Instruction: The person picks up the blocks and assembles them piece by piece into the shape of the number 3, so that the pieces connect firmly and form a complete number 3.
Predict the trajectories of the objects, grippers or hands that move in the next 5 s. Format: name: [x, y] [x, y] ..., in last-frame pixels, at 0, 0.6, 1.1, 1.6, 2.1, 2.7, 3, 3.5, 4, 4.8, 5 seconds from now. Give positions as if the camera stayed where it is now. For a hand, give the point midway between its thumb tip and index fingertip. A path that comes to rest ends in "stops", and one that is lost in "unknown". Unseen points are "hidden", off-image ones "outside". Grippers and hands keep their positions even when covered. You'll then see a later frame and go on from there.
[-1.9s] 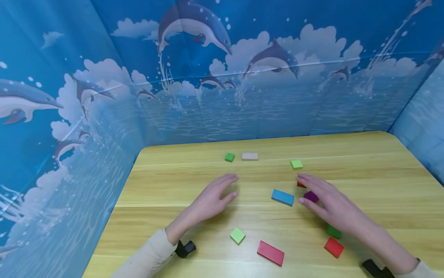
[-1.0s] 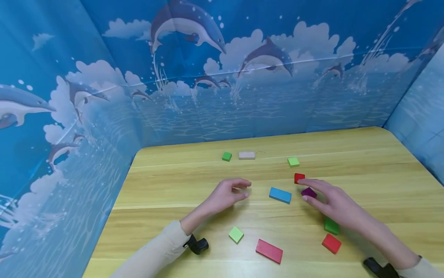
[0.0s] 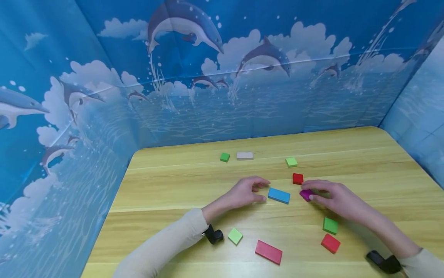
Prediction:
blue rectangular block: [279, 195] [280, 197] [280, 197] [279, 196] [272, 194] [252, 191] [246, 189] stops
left hand: [275, 191] [282, 195] [282, 195] [281, 195] [275, 193] [256, 190] [249, 189] stops

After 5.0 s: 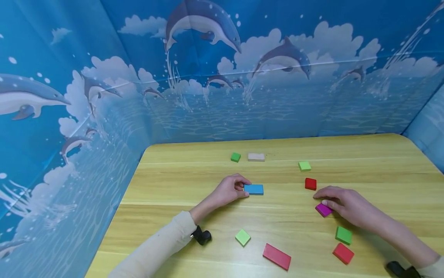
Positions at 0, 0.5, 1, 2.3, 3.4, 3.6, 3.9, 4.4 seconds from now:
magenta square block: [323, 209] [323, 208] [322, 206] [299, 198] [284, 191] [281, 189] [276, 188] [272, 188]
right hand: [325, 201] [325, 200] [327, 207] [306, 199] [291, 191] [288, 190] [284, 189] [278, 189]

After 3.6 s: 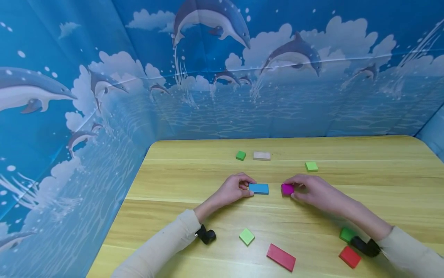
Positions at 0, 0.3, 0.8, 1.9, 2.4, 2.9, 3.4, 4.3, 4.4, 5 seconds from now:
magenta square block: [287, 189] [283, 188] [278, 188] [273, 190] stops
right hand: [295, 190] [291, 189] [284, 189] [280, 192] [280, 192] [280, 192] [282, 188] [303, 186] [307, 185] [319, 184]

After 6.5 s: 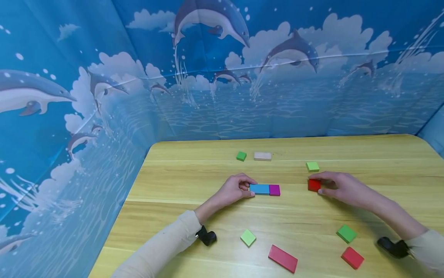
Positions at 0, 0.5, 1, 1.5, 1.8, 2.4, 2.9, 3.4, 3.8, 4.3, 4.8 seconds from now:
small red square block: [314, 185] [303, 182] [291, 178] [283, 177] [280, 178] [276, 178] stops
right hand: [320, 185] [310, 182] [298, 178] [290, 177] [287, 179] [283, 179] stops

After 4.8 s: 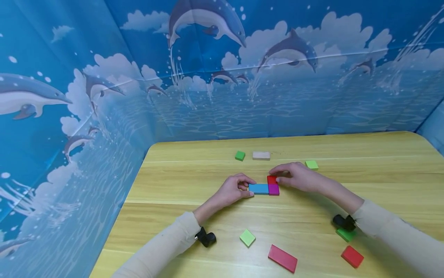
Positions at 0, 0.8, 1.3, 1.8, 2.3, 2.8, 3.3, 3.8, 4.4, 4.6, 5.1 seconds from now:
green square block: [346, 234] [346, 234] [346, 234] [346, 234] [346, 234] [346, 234] [346, 234] [339, 230] [322, 218] [318, 214] [302, 209]
right hand: [279, 177] [295, 185] [310, 200] [326, 214] [342, 224] [352, 232] [350, 234] [342, 230] [326, 219] [320, 215] [306, 210]

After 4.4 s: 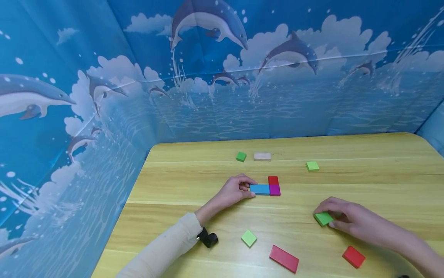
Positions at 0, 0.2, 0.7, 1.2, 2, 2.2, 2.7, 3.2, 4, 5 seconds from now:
green square block: [323, 219] [319, 214] [303, 209] [289, 210] [282, 209] [280, 208] [280, 208] [280, 206] [278, 202] [276, 201]
right hand: [327, 219] [321, 215] [307, 211] [294, 211] [286, 209] [286, 209] [284, 209] [287, 207] [287, 203] [286, 202]

